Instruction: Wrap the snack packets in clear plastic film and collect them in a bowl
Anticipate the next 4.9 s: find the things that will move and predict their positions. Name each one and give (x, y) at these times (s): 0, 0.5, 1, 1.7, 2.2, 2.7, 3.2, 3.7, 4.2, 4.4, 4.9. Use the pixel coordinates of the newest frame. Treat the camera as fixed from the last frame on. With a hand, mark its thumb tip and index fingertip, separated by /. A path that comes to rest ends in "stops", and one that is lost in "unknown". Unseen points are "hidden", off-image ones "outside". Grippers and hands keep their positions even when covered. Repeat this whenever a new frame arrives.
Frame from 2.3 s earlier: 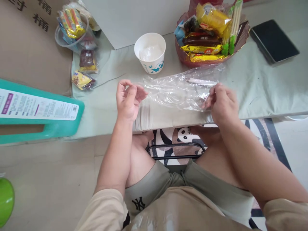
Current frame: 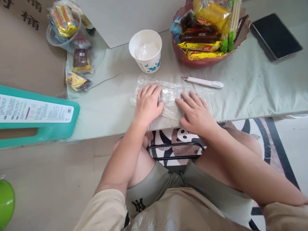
clear plastic film sheet: (171, 98) (160, 102) (162, 98) (173, 92) (169, 100) (165, 93) (167, 99) (167, 103) (169, 104) (170, 106) (168, 107)
left hand: (158, 102)/(164, 88) (182, 124)/(181, 110) (172, 122)/(186, 114) (163, 103)/(164, 104) (154, 100)/(152, 93) (160, 114)/(166, 108) (156, 108)/(160, 104) (156, 107)/(152, 114) (151, 105)/(154, 94) (157, 104)/(157, 100) (153, 101)/(152, 95)
right hand: (183, 116)/(175, 101) (189, 101)/(184, 101) (211, 90)/(206, 87) (186, 98)/(188, 99) (186, 103)/(187, 85) (177, 117)/(171, 109) (179, 113)/(178, 103) (181, 103)/(181, 100) (185, 102)/(182, 88) (185, 106)/(178, 90) (182, 107)/(180, 90)

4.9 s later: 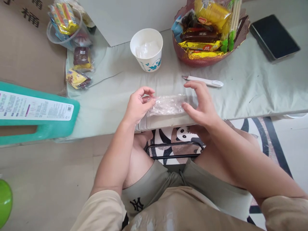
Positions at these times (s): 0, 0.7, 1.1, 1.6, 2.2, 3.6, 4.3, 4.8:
clear plastic film sheet: (168, 105) (178, 113) (172, 102) (174, 100) (173, 99) hidden hidden hidden
left hand: (154, 99)/(153, 93) (175, 105)/(173, 99) (163, 108)/(169, 106) (165, 104)/(164, 110) (173, 104)/(169, 84) (149, 58)/(149, 51) (203, 41)/(217, 14) (195, 59)/(213, 15)
right hand: (183, 105)/(180, 88) (176, 106)/(181, 108) (178, 113)/(174, 112) (179, 101)/(177, 95) (174, 105)/(178, 86) (176, 91)/(174, 89) (243, 39)/(243, 44) (221, 46)/(220, 50)

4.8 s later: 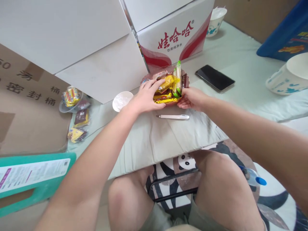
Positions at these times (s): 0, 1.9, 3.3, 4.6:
red bowl of snacks: (166, 89) (218, 13) hidden hidden
white paper cup with teal print: (122, 101) (122, 101) (154, 100) (168, 91)
clear plastic bowl: (71, 102) (71, 102) (71, 102) (56, 107)
left hand: (162, 106)/(164, 81) (178, 95)/(179, 88) (114, 123)/(120, 124) (114, 137)/(113, 135)
right hand: (178, 94)/(177, 97) (214, 29)/(213, 34) (141, 119)/(133, 115) (68, 115)/(67, 116)

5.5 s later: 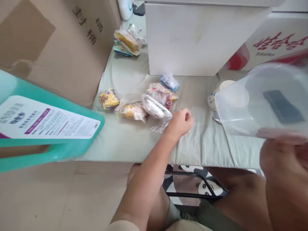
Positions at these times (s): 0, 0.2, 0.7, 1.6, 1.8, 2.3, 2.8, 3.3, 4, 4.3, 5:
clear plastic bowl: (262, 103) (221, 131) (206, 106) (212, 95) stops
white utility knife: (234, 124) (234, 124) (234, 124) (234, 124) (234, 124) (225, 125) (235, 131) (254, 142) (224, 156) (235, 137) (251, 137)
red and white snack packet: (156, 108) (156, 108) (156, 108) (156, 108) (156, 108) (157, 105) (189, 114) (234, 142) (208, 135) (219, 138) (219, 128)
clear plastic film sheet: (160, 119) (160, 119) (160, 119) (160, 119) (160, 119) (160, 108) (191, 121) (228, 138) (213, 141) (224, 140) (227, 130)
left hand: (189, 119)/(190, 120) (193, 110)/(193, 111) (183, 101)/(184, 100) (200, 114)/(201, 104) (188, 116)/(188, 102) (157, 119)/(160, 106) (177, 129)/(166, 107) (205, 139)/(192, 113) (200, 136)/(206, 131) (207, 142)/(216, 143) (213, 134)/(211, 127)
right hand: (274, 141)/(277, 132) (235, 157)/(225, 159) (221, 124)/(218, 117) (253, 113)/(262, 100) (240, 125)/(239, 114) (226, 128)/(223, 124) unknown

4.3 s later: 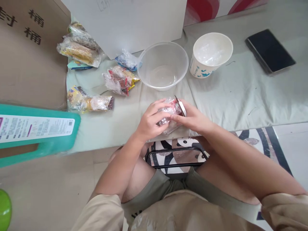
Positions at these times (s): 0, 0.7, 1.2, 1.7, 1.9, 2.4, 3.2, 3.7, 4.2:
white utility knife: (182, 108) (202, 103) (182, 115) (180, 118) (193, 104) (219, 91) stops
red and white snack packet: (168, 112) (167, 102) (169, 98) (149, 96) (150, 99) (168, 114) (169, 108) stops
clear plastic film sheet: (168, 114) (168, 103) (170, 100) (147, 97) (148, 99) (165, 114) (172, 108) (172, 110) (171, 124)
left hand: (166, 118)/(170, 118) (167, 109)/(166, 102) (170, 110)/(166, 103) (145, 101)/(135, 88) (150, 104)/(128, 88) (156, 108)/(150, 110) (138, 103)/(138, 96) (148, 118)/(153, 120) (154, 133)/(152, 137)
right hand: (168, 116)/(169, 103) (195, 97)/(190, 100) (174, 103)/(175, 122) (171, 119)/(188, 129) (189, 108)/(190, 106) (199, 97)/(195, 88) (210, 100)/(202, 93) (190, 110)/(186, 96) (185, 132)/(190, 137)

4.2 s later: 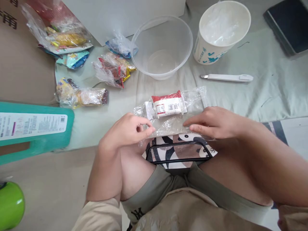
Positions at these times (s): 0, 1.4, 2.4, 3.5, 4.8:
red and white snack packet: (168, 105) (167, 105) (157, 31) (163, 60) (163, 60)
clear plastic film sheet: (171, 119) (165, 118) (172, 112) (176, 110) (173, 114)
left hand: (152, 129)/(150, 133) (140, 101)/(136, 107) (143, 107)/(139, 113) (153, 107)/(147, 113) (140, 131)/(139, 130)
right hand: (187, 128)/(192, 132) (170, 114)/(161, 92) (168, 60)/(152, 18) (207, 101)/(212, 111) (200, 104)/(198, 97)

